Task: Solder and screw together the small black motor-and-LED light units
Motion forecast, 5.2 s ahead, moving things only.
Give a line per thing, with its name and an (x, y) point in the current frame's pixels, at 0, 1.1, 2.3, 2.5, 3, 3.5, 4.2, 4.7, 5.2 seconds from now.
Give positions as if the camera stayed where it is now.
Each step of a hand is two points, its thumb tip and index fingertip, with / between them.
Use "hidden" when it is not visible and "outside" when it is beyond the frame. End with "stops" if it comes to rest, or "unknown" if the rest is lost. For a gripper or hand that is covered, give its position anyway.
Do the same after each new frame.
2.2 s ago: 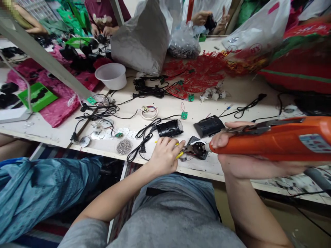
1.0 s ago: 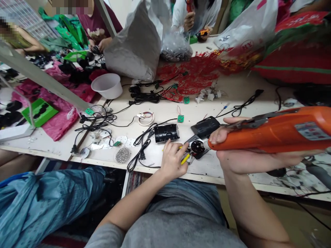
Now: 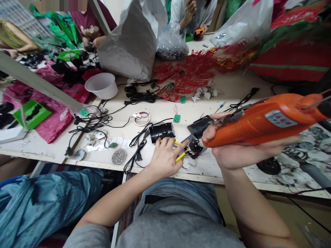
orange electric screwdriver: (264, 123) hidden (255, 122) (256, 121) (258, 122) (305, 134) (290, 138) (312, 160) (312, 151)
yellow-handled pliers: (181, 151) (185, 148) (135, 128) (138, 128) (135, 129) stops
black perforated disc: (195, 146) (197, 144) (197, 146) (197, 146) (199, 145) (198, 146) (159, 152) stops
left hand: (182, 157)/(188, 141) (180, 153)/(185, 141) (142, 130)/(136, 120) (143, 129)/(137, 120) (205, 155)/(200, 140) (201, 154)/(198, 139) (196, 156)/(195, 147) (221, 158)/(214, 152) (197, 149)/(196, 140)

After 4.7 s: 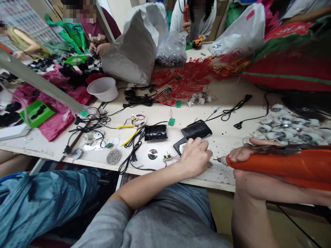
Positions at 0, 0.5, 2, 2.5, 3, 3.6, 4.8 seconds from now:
orange electric screwdriver: (284, 164) (285, 153) (238, 132) (246, 144) (232, 139) (217, 134) hidden
white LED board: (183, 148) (184, 145) (187, 156) (189, 155) (189, 158) (188, 156) (187, 159)
flat black base plate: (181, 147) (189, 150) (187, 157) stops
left hand: (210, 161)/(205, 156) (187, 151)/(187, 143) (185, 154)/(192, 149) (185, 154)/(192, 150) (186, 156)/(192, 153) (187, 156)/(191, 150) (183, 153)/(179, 155)
right hand: outside/(256, 142) outside/(247, 142) (285, 154)/(216, 131) (292, 175)/(226, 134) unknown

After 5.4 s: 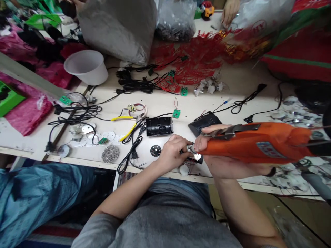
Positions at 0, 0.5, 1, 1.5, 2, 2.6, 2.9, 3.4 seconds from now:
orange electric screwdriver: (251, 143) (242, 144) hidden hidden (290, 135) outside stops
small round motor: hidden hidden hidden (192, 149) (193, 150) (195, 149) (211, 150) hidden
right hand: (280, 157)/(211, 133) (281, 162)/(202, 134) unknown

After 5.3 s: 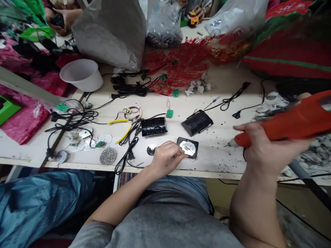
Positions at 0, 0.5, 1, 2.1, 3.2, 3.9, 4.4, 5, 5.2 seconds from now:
orange electric screwdriver: (290, 124) hidden hidden hidden hidden (243, 131) (238, 127) hidden (229, 154)
small circuit board with power cord: (178, 156) (190, 161) (191, 161) (192, 157) hidden hidden hidden hidden hidden
left hand: (187, 154)/(179, 158) (192, 161)/(185, 167) (193, 161)/(188, 167) (195, 158)/(186, 162) (189, 150)/(181, 154) (191, 149)/(184, 153) (190, 150)/(183, 153) stops
right hand: (246, 119)/(273, 110) (282, 168)/(234, 126) unknown

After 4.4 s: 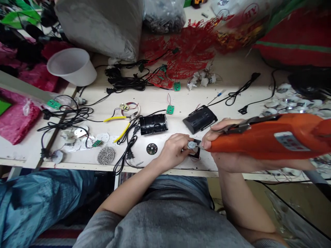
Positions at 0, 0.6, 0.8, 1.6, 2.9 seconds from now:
orange electric screwdriver: (269, 138) (285, 174) (278, 173) (234, 133) (267, 155)
white LED board: (192, 147) (192, 147) (191, 147) (192, 149) (172, 139)
left hand: (193, 149)/(185, 153) (194, 151)/(187, 154) (193, 153)/(187, 153) (191, 153)/(189, 142) (171, 142)/(171, 131)
right hand: (309, 174)/(217, 128) (287, 171)/(237, 140) (296, 178)/(230, 140) (271, 158)/(193, 126) (326, 187)/(225, 137)

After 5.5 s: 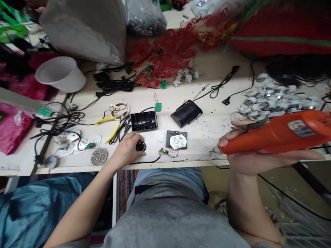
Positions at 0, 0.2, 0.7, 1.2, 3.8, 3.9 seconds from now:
orange electric screwdriver: (277, 134) (278, 138) (287, 128) (273, 117) (246, 189) (245, 192)
black perforated disc: (141, 147) (140, 146) (140, 154) (140, 157) (164, 150) (164, 150)
left hand: (142, 151)/(142, 143) (142, 151)/(142, 144) (145, 152)/(143, 154) (140, 150)/(137, 154) (169, 156)/(169, 145) (169, 157)/(169, 144)
right hand: outside/(235, 129) (326, 164)/(234, 128) outside/(242, 120) (319, 138)/(243, 110) (267, 179)/(233, 159) (262, 184)/(233, 162)

